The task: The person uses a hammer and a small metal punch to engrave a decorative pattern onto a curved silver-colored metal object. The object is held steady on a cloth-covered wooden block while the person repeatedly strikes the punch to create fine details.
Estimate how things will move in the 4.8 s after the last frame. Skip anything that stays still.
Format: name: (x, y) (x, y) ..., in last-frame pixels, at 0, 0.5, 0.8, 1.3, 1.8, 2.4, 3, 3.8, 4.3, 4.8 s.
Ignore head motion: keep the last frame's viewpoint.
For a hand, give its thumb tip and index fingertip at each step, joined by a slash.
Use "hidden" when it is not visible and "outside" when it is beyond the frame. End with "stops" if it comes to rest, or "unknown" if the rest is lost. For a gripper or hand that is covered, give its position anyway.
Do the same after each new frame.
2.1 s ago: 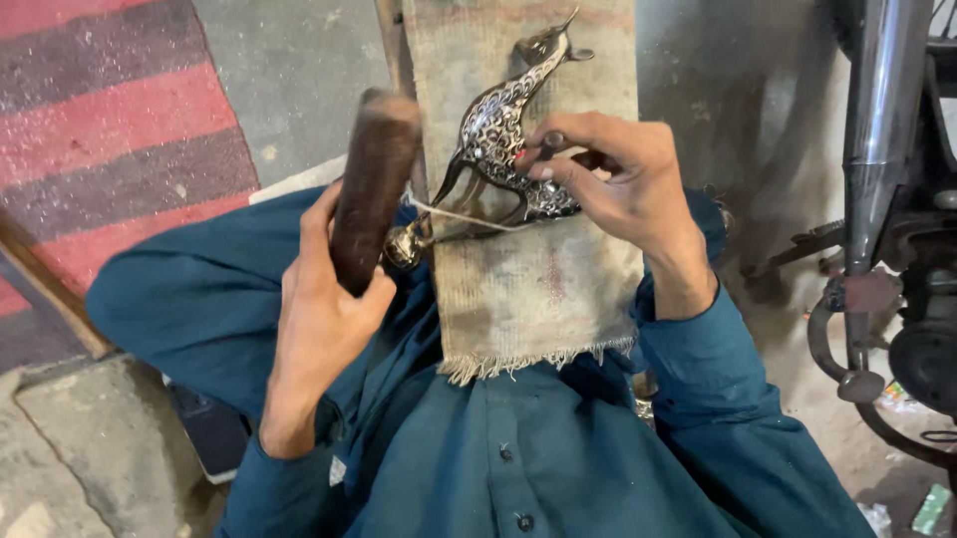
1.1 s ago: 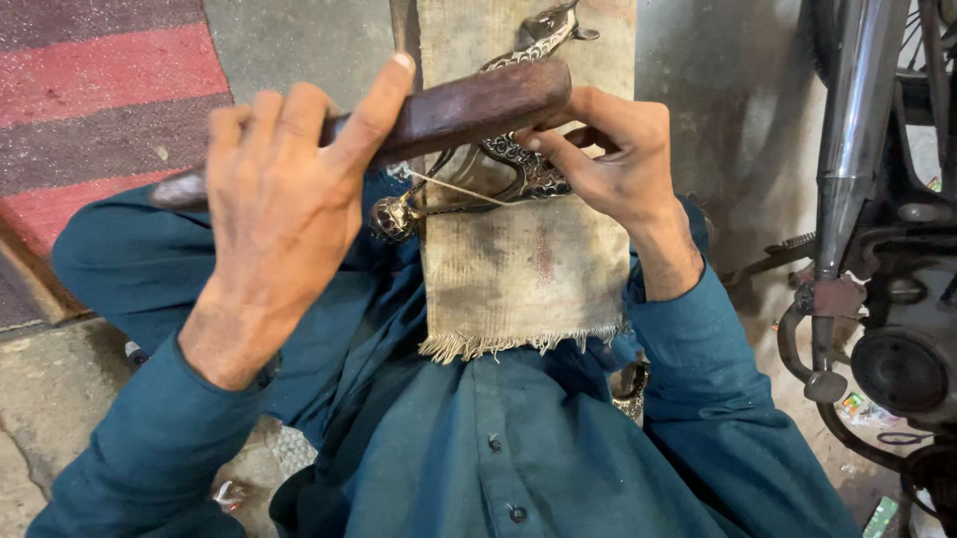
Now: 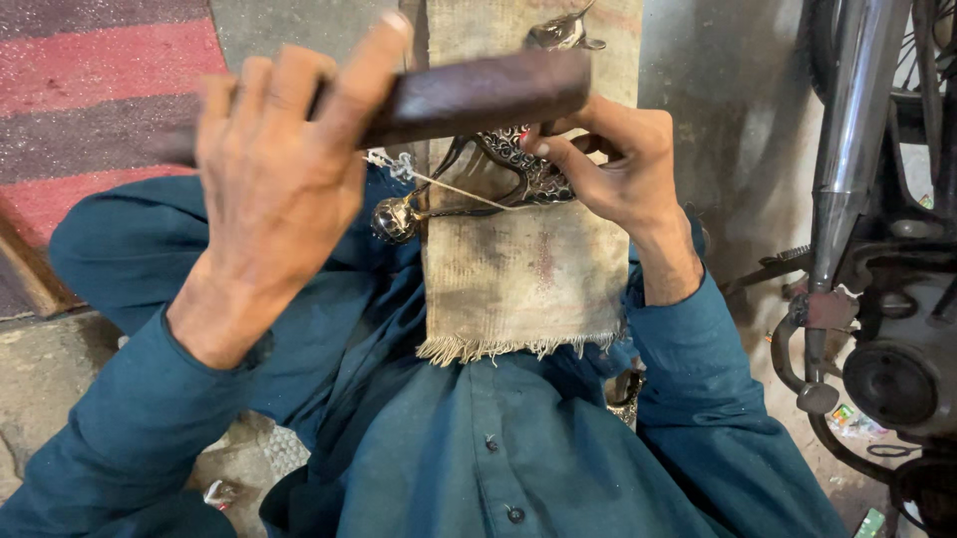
dark wooden mallet stick: (374, 112) (375, 88) (369, 91) (389, 92) (402, 56) (349, 94) (386, 316) (474, 309) (474, 309) (372, 329)
small metal punch: hidden (546, 122) (551, 115) (558, 104) (548, 119) (586, 78) (665, 176) (639, 187) (627, 85) (551, 50)
engraved silver deer figurine: (507, 146) (507, 146) (507, 146) (507, 146) (507, 146) (507, 146) (507, 146) (514, 128) (483, 55) (470, 66)
knotted white string: (467, 194) (467, 194) (467, 194) (467, 194) (467, 194) (467, 194) (467, 194) (513, 193) (502, 182) (502, 182)
left hand: (342, 125)/(395, 33) (352, 119)/(392, 23) (330, 93)/(409, 24) (359, 154)/(373, 31) (337, 98)/(423, 19) (297, 125)/(353, 51) (380, 340)/(388, 280) (441, 217)/(434, 151) (468, 180)/(425, 114) (375, 358)/(359, 317)
right hand: (538, 138)/(534, 109) (544, 137)/(537, 101) (542, 136)/(533, 97) (546, 124)/(551, 83) (544, 134)/(549, 92) (580, 92)/(587, 58) (653, 182)/(676, 159) (627, 189)/(645, 167) (619, 81)/(637, 53) (540, 69)/(550, 27)

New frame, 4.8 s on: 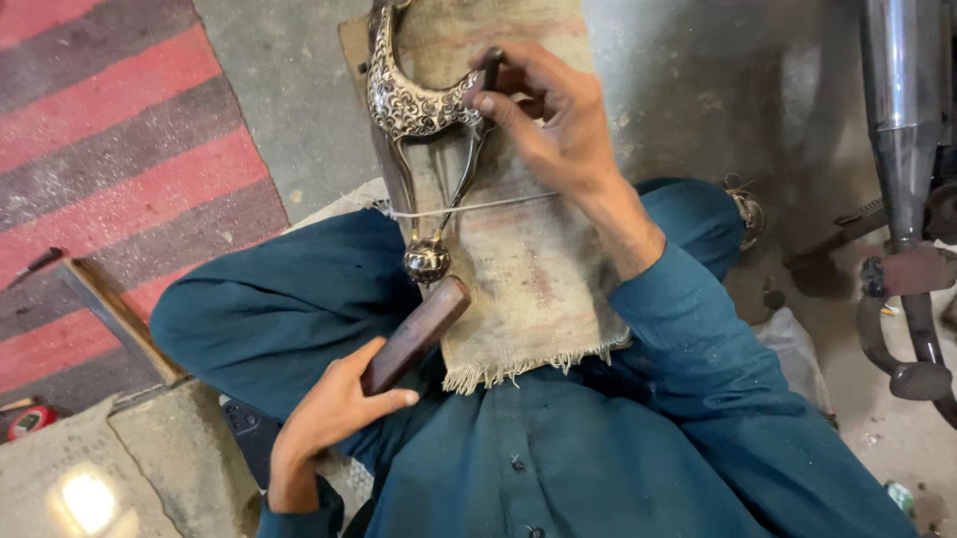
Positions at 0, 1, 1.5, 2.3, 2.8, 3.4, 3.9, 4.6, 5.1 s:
dark wooden mallet stick: (381, 371) (253, 135) (206, 81) (198, 101) (205, 103) (213, 92) (221, 76) (181, 82) (226, 147)
small metal punch: (489, 82) (474, 87) (475, 92) (474, 87) (474, 92) (472, 91) (476, 85) (475, 101) (513, 64)
left hand: (409, 392)/(393, 355) (320, 190)/(291, 119) (301, 143)/(297, 35) (297, 169)/(266, 66) (296, 158)/(292, 65) (293, 155)/(286, 71) (280, 152)/(282, 60) (279, 138)/(281, 47) (314, 210)/(268, 116)
right hand: (486, 101)/(480, 63) (471, 99)/(460, 64) (472, 105)/(461, 75) (471, 94)/(462, 63) (469, 98)/(464, 61) (475, 95)/(461, 62) (480, 97)/(459, 61) (478, 101)/(463, 70) (498, 77)/(498, 60)

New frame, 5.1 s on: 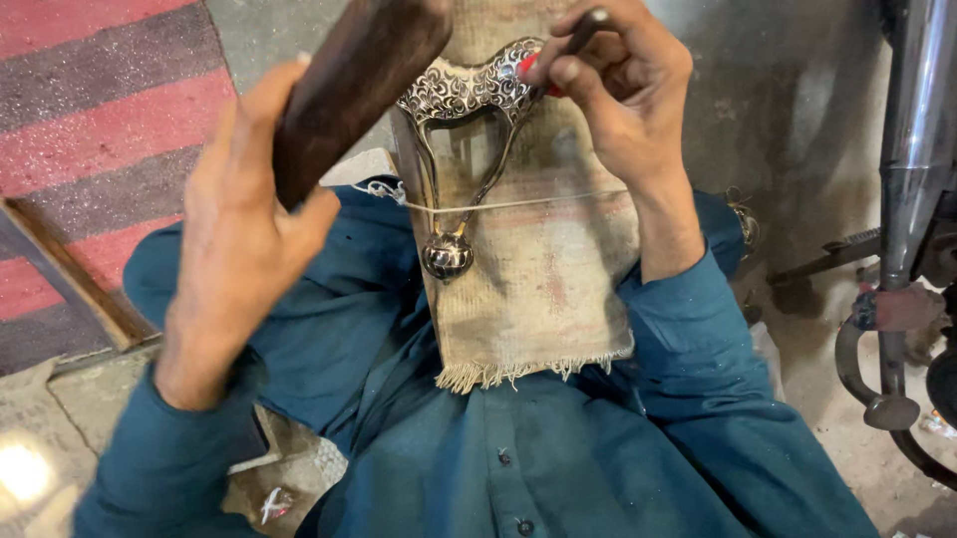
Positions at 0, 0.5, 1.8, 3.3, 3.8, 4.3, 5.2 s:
dark wooden mallet stick: (314, 134) (377, 149) (426, 70) (383, 22) (364, 13) outside (335, 44)
small metal punch: (571, 48) (542, 58) (533, 40) (510, 44) (507, 48) (506, 46) (568, 13)
left hand: (326, 184)/(293, 69) (341, 189)/(319, 74) (294, 125)/(320, 19) (278, 106)/(304, 2) (270, 91)/outside (270, 94)/outside (270, 127)/outside
right hand: (551, 60)/(556, 40) (532, 64)/(536, 49) (524, 55)/(527, 16) (506, 64)/(504, 23) (506, 65)/(501, 34) (502, 63)/(502, 31) (551, 30)/outside

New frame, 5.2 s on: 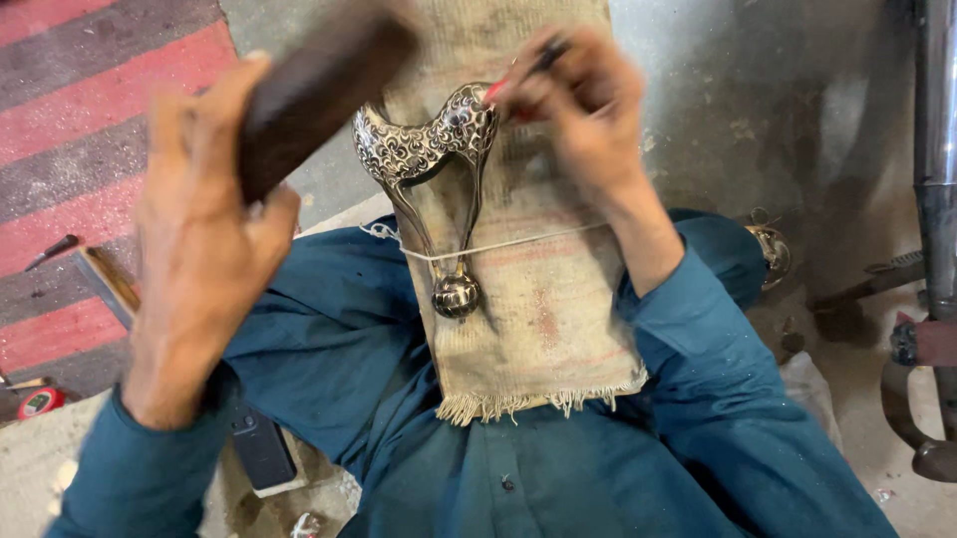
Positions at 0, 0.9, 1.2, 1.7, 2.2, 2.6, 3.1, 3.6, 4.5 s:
dark wooden mallet stick: (269, 142) (402, 443) stops
small metal punch: (538, 66) (594, 332) (558, 322) (511, 329) (534, 346) (554, 362) (656, 242) (654, 265) (555, 312)
engraved silver deer figurine: (422, 146) (422, 146) (422, 146) (389, 127) (320, 136) (449, 126) (540, 204) (576, 253) (501, 215)
knotted white string: (502, 244) (502, 244) (502, 244) (502, 244) (502, 244) (516, 346) (536, 256) (547, 278) (485, 246)
left hand: (273, 188)/(251, 77) (355, 343)/(356, 294) (420, 172)/(403, 93) (420, 158)/(378, 130) (378, 154)/(300, 118) (417, 119)/(376, 56) (457, 199)/(463, 161) (508, 258)/(501, 235) (438, 156)/(442, 153)
right hand: (523, 82)/(525, 52) (562, 313)/(590, 332) (519, 317)/(545, 302) (476, 317)/(515, 260) (635, 222)/(626, 242) (511, 390)/(510, 348) (616, 241)/(617, 239) (607, 259)/(642, 229) (513, 300)/(581, 222)

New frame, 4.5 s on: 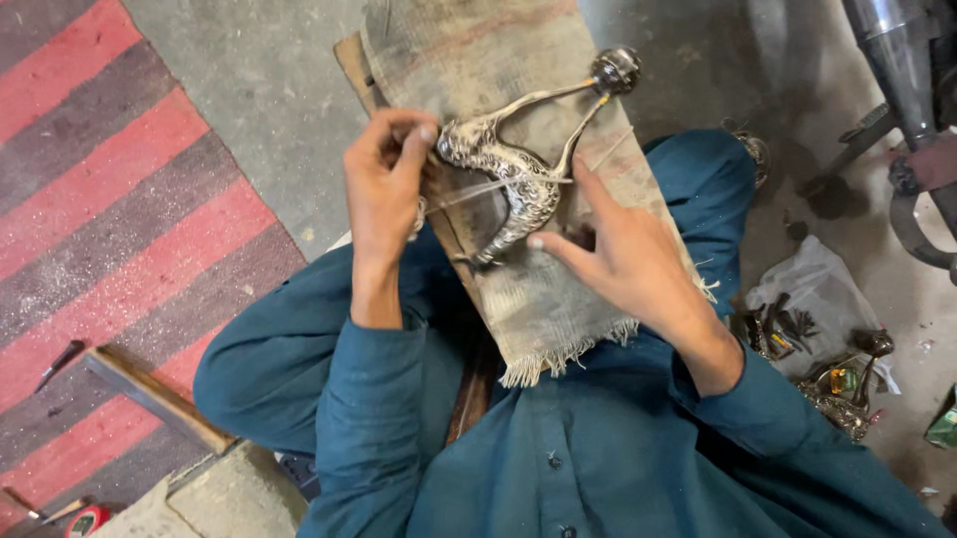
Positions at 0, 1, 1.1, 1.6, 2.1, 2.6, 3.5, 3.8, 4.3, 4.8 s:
dark wooden mallet stick: (473, 396) hidden hidden (351, 390) (330, 190) (294, 77) (328, 62) (302, 70) (343, 46) (304, 47)
small metal punch: (580, 239) (561, 84) (531, 75) (487, 87) (485, 85) (487, 85) (483, 91) (481, 104) stops
left hand: (429, 129)/(431, 128) (483, 374)/(460, 342) (485, 369)/(459, 349) (382, 386)/(341, 350) (332, 247)/(299, 125) (306, 135)/outside (292, 119)/(325, 43) (287, 116)/(318, 56) (289, 119)/(316, 49) (292, 119)/(316, 28)
right hand: (539, 242)/(579, 148) (556, 85)/(550, 56) (527, 82)/(525, 43) (481, 103)/(478, 74) (477, 98)/(479, 67) (478, 99)/(480, 71) (477, 106)/(474, 76) (476, 107)/(475, 83) (477, 109)/(471, 82) (480, 106)/(469, 77)

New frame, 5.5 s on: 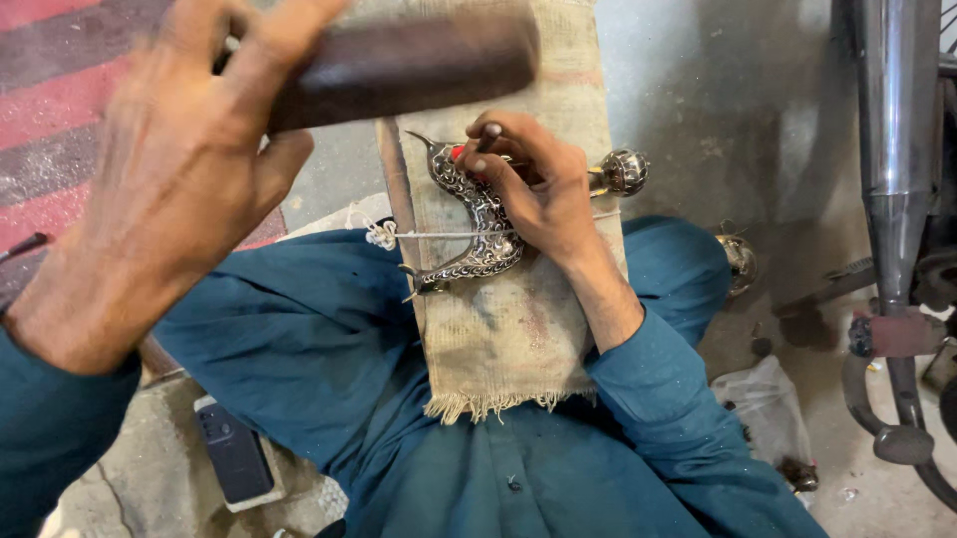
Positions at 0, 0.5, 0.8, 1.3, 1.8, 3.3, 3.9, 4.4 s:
dark wooden mallet stick: (292, 82) (294, 111) (275, 94) (257, 102) (283, 300) (259, 100) (265, 111) (198, 119)
small metal punch: (483, 146) (485, 137) (478, 150) (481, 135) (553, 102) (470, 133) stops
left hand: (271, 100)/(337, 41) (280, 162)/(314, 50) (286, 87)/(365, 34) (269, 109)/(341, 28) (307, 308)/(279, 262) (242, 137)/(234, 39) (218, 134)/(245, 64) (219, 124)/(233, 58)
right hand: (480, 157)/(476, 131) (479, 150)/(484, 121) (481, 156)/(474, 126) (477, 147)/(476, 115) (538, 110)/(553, 67) (464, 140)/(469, 112) (461, 143)/(462, 106) (465, 146)/(465, 103)

